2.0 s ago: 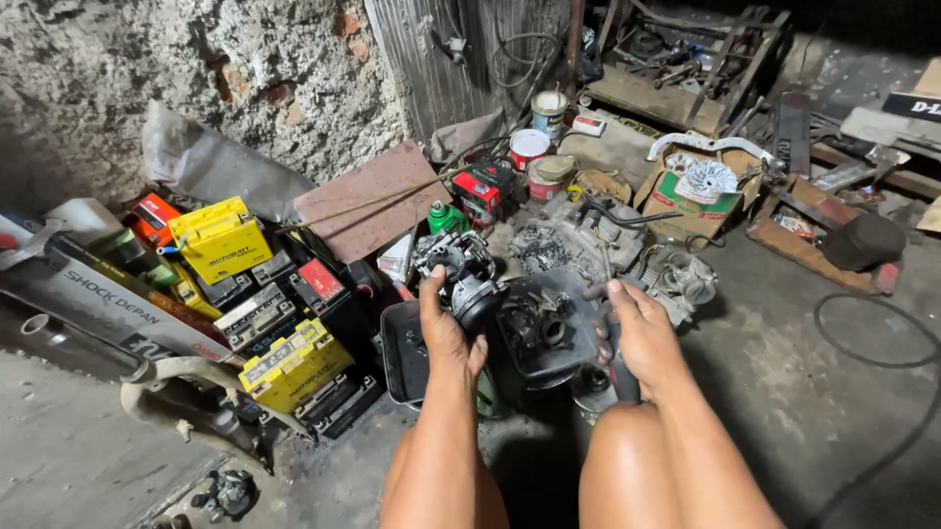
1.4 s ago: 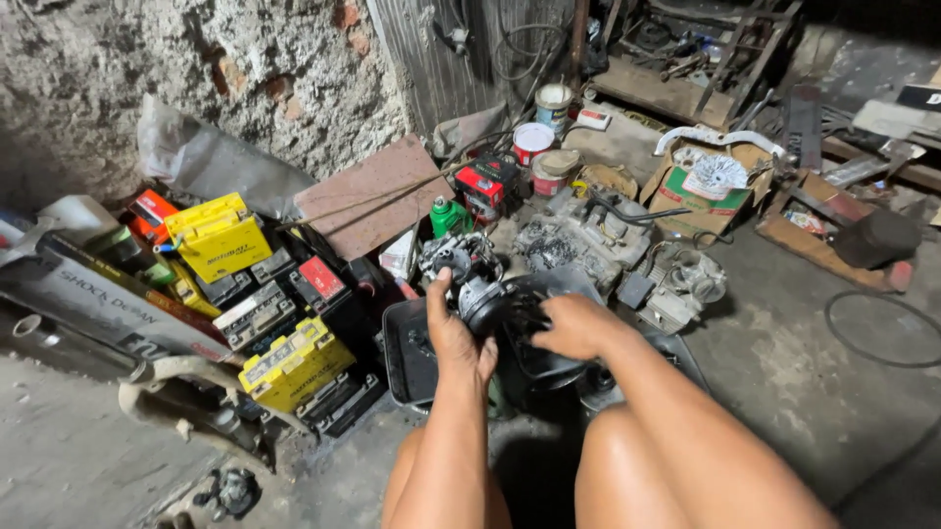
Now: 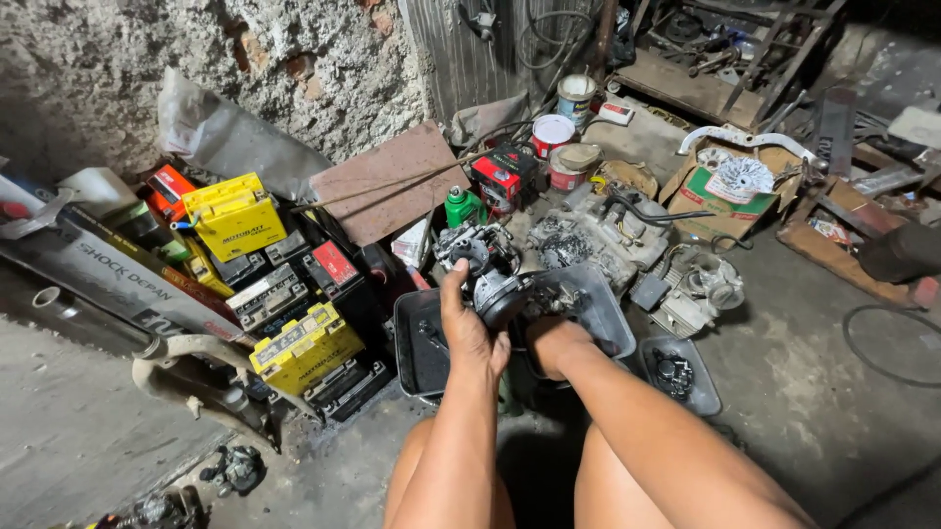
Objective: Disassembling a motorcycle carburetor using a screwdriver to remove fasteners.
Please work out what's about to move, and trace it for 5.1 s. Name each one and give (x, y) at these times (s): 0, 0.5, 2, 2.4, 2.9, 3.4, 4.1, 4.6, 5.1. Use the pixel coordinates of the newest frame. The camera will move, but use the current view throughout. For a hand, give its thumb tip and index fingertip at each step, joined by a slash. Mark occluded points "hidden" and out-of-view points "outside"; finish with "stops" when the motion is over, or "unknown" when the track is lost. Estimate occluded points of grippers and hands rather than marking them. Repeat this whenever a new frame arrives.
metal motorcycle carburetor: (484, 273) (482, 277) (506, 265) (522, 277) (519, 285) (517, 277) (505, 281) (488, 281) (483, 278)
red and black screwdriver: hidden hidden (574, 318) (578, 312) (604, 274) (616, 284) (590, 308) (579, 314) (580, 313)
left hand: (468, 260)/(478, 261) (465, 264)/(484, 260) (515, 276)/(492, 249) (445, 255)/(488, 262) (458, 273)/(504, 276) (515, 294)/(482, 244) (480, 271)/(463, 252) (461, 270)/(444, 256) (476, 278)/(421, 267)
right hand: (541, 365)/(544, 356) (541, 364)/(542, 352) (554, 264)/(561, 268) (561, 255)/(569, 260) (568, 249)/(575, 245) (588, 248)/(592, 245) (548, 286)/(547, 272) (537, 289)/(537, 277) (540, 282)/(545, 274)

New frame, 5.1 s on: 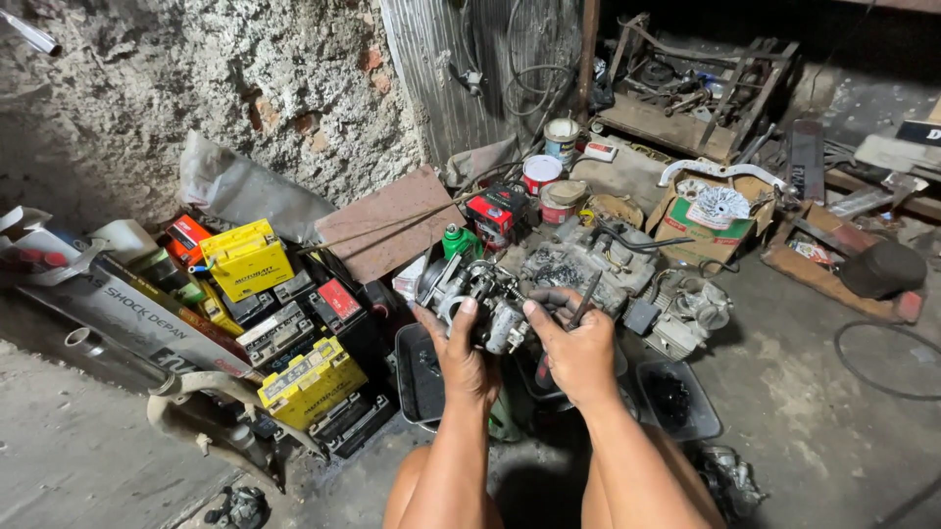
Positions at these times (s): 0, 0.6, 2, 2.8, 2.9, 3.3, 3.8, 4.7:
red and black screwdriver: (568, 329) (555, 317) (569, 321) (568, 341) (588, 335) (567, 346) (558, 328) (534, 359)
left hand: (469, 301)/(419, 295) (473, 295)/(415, 298) (488, 296)/(446, 280) (467, 290)/(445, 302) (461, 289)/(443, 301) (445, 283)/(439, 292) (449, 302)/(442, 307) (433, 274)/(444, 276)
right hand: (528, 302)/(533, 295) (538, 296)/(537, 306) (542, 297)/(545, 308) (581, 292)/(573, 299) (618, 291)/(600, 296) (590, 295)/(568, 284) (576, 303)/(555, 306) (540, 388)/(541, 344)

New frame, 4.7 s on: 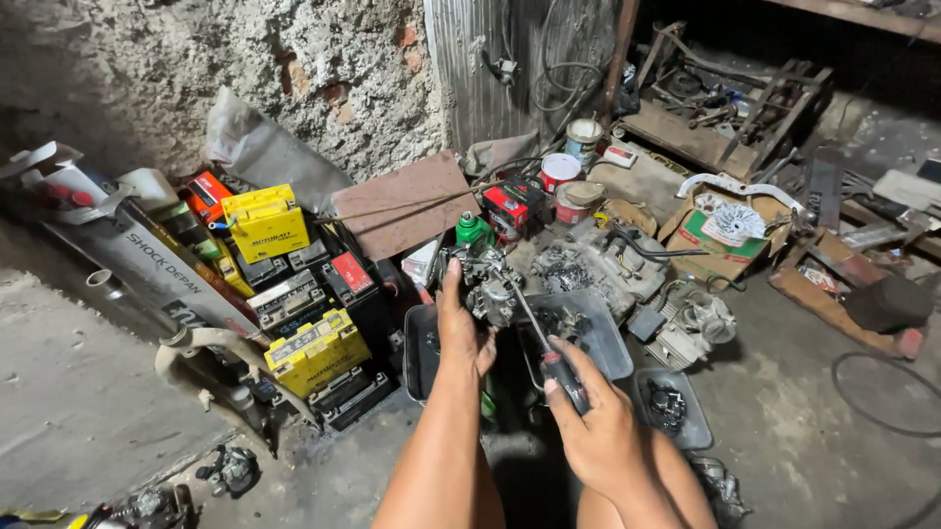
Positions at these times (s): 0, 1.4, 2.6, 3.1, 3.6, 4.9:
red and black screwdriver: (548, 354) (559, 345) (560, 346) (558, 345) (555, 337) (558, 329)
left hand: (455, 261)/(463, 264) (467, 262)/(422, 290) (468, 265)/(419, 288) (467, 265)/(416, 288) (460, 265)/(419, 283) (450, 265)/(407, 284)
right hand: (552, 384)/(556, 341) (567, 379)/(575, 346) (592, 355)/(588, 347) (591, 352)/(586, 353) (598, 350)/(587, 347) (590, 363)/(610, 353)

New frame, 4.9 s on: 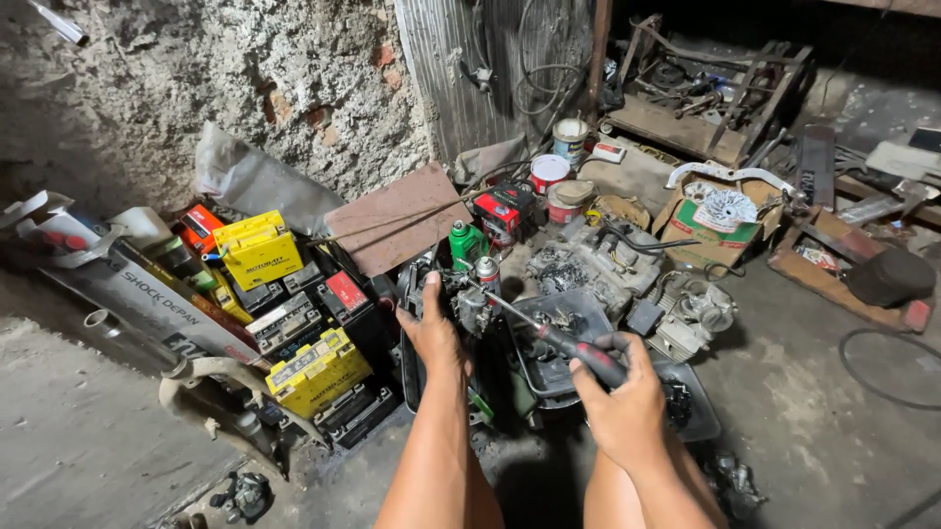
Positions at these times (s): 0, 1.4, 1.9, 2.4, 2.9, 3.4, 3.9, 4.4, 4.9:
left hand: (433, 278)/(396, 299) (438, 279)/(400, 307) stops
right hand: (579, 364)/(599, 352) (586, 347)/(597, 349) (602, 333)/(600, 343) (608, 334)/(614, 340) (607, 339)/(610, 353) (610, 328)/(602, 346) (603, 344)/(607, 346) (604, 339)/(592, 356) (598, 351)/(599, 347)

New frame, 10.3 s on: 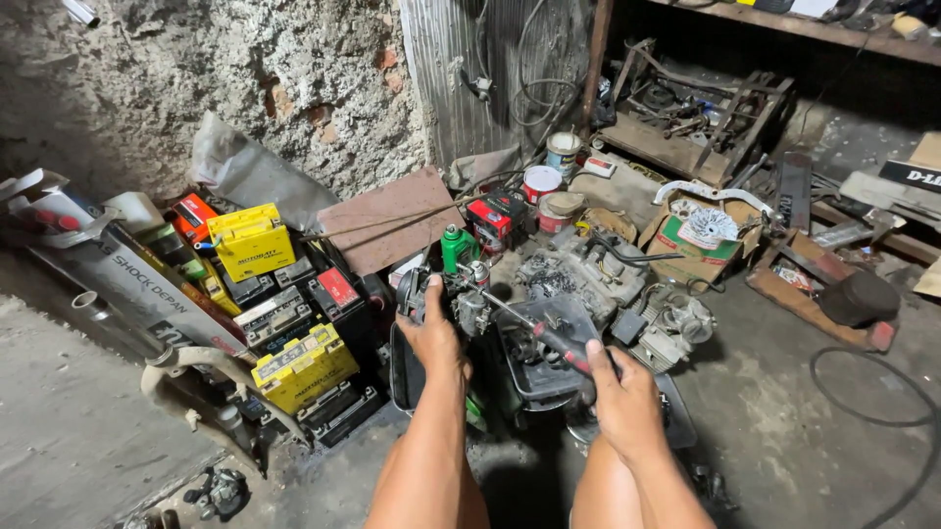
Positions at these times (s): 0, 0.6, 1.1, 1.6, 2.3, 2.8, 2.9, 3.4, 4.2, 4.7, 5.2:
right hand: (591, 344)/(586, 371) (586, 352)/(589, 355) (585, 348)/(574, 361) (588, 348)/(580, 357) (591, 342)/(575, 361) (589, 347)/(589, 357) (581, 355)/(593, 345) (579, 353)/(581, 355) (586, 347)/(589, 363) (595, 341)/(574, 359) (589, 351)/(592, 350)

